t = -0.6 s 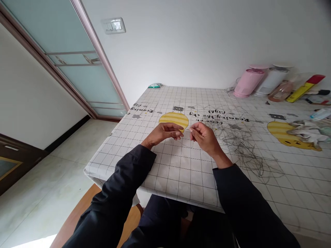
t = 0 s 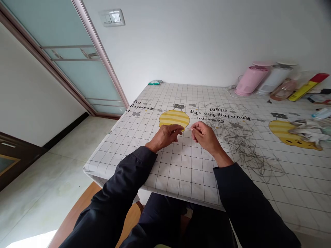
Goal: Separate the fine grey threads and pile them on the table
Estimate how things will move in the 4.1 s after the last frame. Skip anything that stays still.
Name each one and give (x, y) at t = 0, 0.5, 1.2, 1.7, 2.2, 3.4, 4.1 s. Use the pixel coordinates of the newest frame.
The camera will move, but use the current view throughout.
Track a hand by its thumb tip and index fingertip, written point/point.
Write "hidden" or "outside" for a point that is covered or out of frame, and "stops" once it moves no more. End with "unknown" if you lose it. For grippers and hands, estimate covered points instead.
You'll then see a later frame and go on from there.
fine grey thread: (188, 129) (184, 128) (180, 131) (179, 130) (178, 135) (185, 127) (184, 130)
left hand: (182, 130)/(185, 131) (183, 127)/(182, 130) (178, 122)/(175, 128) (176, 119)/(172, 126) (174, 126)/(169, 130) (165, 109)/(172, 119) (163, 111)/(167, 112)
right hand: (188, 128)/(192, 130) (186, 129)/(187, 133) (190, 131)/(190, 136) (191, 126)/(191, 136) (184, 140)/(180, 146) (185, 130)/(186, 136) (184, 132)/(183, 136)

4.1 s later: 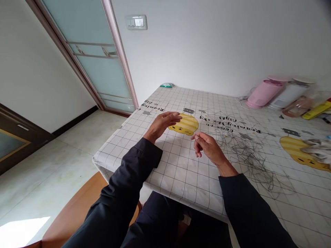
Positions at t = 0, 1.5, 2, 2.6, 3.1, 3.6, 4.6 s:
left hand: (177, 113)/(180, 114) (191, 130)/(193, 124) (187, 125)/(185, 114) (181, 121)/(178, 112) (177, 119)/(175, 113) (177, 121)/(176, 114) (191, 126)/(190, 128)

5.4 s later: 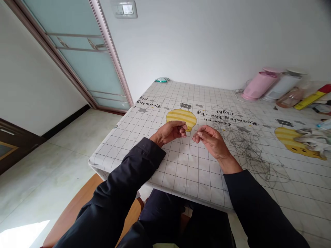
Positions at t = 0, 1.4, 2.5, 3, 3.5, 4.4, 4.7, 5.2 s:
fine grey thread: (192, 130) (187, 140) (190, 137) (200, 133) (196, 116) (190, 108) hidden hidden
left hand: (186, 122)/(185, 128) (183, 136)/(181, 141) (182, 125)/(181, 130) (171, 107)/(177, 121) (179, 116)/(176, 130) (182, 121)/(178, 131) stops
right hand: (198, 132)/(198, 133) (194, 145)/(189, 147) (197, 143)/(196, 149) (199, 137)/(201, 143) (193, 118)/(196, 119) (188, 108)/(190, 112) (213, 112)/(215, 110) (203, 114)/(200, 115)

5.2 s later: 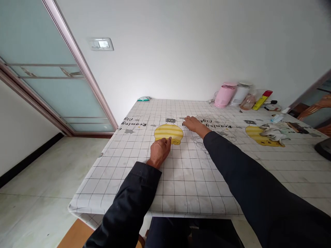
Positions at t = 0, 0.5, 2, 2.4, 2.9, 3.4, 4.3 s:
fine grey thread: hidden (205, 118) (179, 140) (180, 143) stops
left hand: (171, 138)/(168, 147) (172, 138)/(171, 144) (171, 137)/(172, 141) (174, 141)/(173, 146) (178, 141)/(178, 150) (177, 137)/(174, 148) (176, 138)/(178, 140)
right hand: (188, 126)/(185, 127) (206, 117)/(204, 118) (185, 143)/(180, 141) (189, 148)/(181, 144) (190, 148)/(181, 147) (190, 146)/(183, 143) (186, 149)/(180, 146)

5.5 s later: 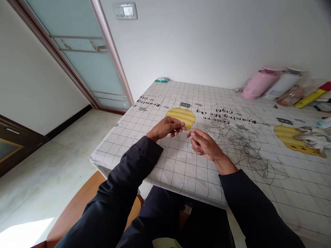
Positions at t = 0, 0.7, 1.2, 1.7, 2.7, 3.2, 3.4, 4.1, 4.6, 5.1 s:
fine grey thread: (188, 130) (187, 130) (186, 136) (186, 136) (196, 132) (204, 125) (205, 121) (196, 110) (197, 110) hidden
left hand: (187, 123)/(185, 130) (184, 118)/(182, 126) (183, 128)/(181, 134) (183, 125)/(181, 132) (171, 105)/(176, 118) (176, 110)/(177, 122) (184, 118)/(180, 130) (187, 122)/(178, 130) stops
right hand: (191, 132)/(188, 137) (192, 135)/(188, 139) (191, 138)/(187, 144) (190, 140)/(185, 145) (196, 135)/(198, 141) (203, 126)/(204, 130) (204, 120)/(206, 124) (196, 103)/(197, 105) (196, 109)/(199, 110) (235, 110)/(235, 108)

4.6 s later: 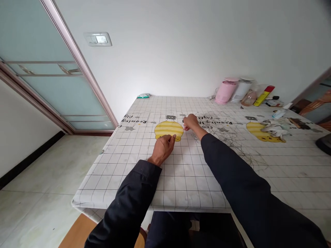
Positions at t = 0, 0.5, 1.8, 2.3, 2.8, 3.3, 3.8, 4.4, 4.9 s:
fine grey thread: hidden hidden hidden (197, 115) (188, 126) (181, 139) (181, 140) (181, 138) (182, 143)
left hand: (176, 135)/(169, 145) (176, 136)/(169, 145) (177, 139)/(171, 147) (177, 140)/(171, 147) (169, 129)/(171, 134) (179, 135)/(180, 140) (180, 137)/(180, 142) (178, 135)/(179, 144) (182, 144)/(182, 146)
right hand: (182, 120)/(185, 120) (215, 116)/(215, 114) (201, 119)/(199, 117) (200, 119)/(199, 118) (190, 126)/(193, 126) (183, 141)/(184, 143) (183, 143)/(184, 144) (186, 140)/(184, 141) (183, 143)/(185, 148)

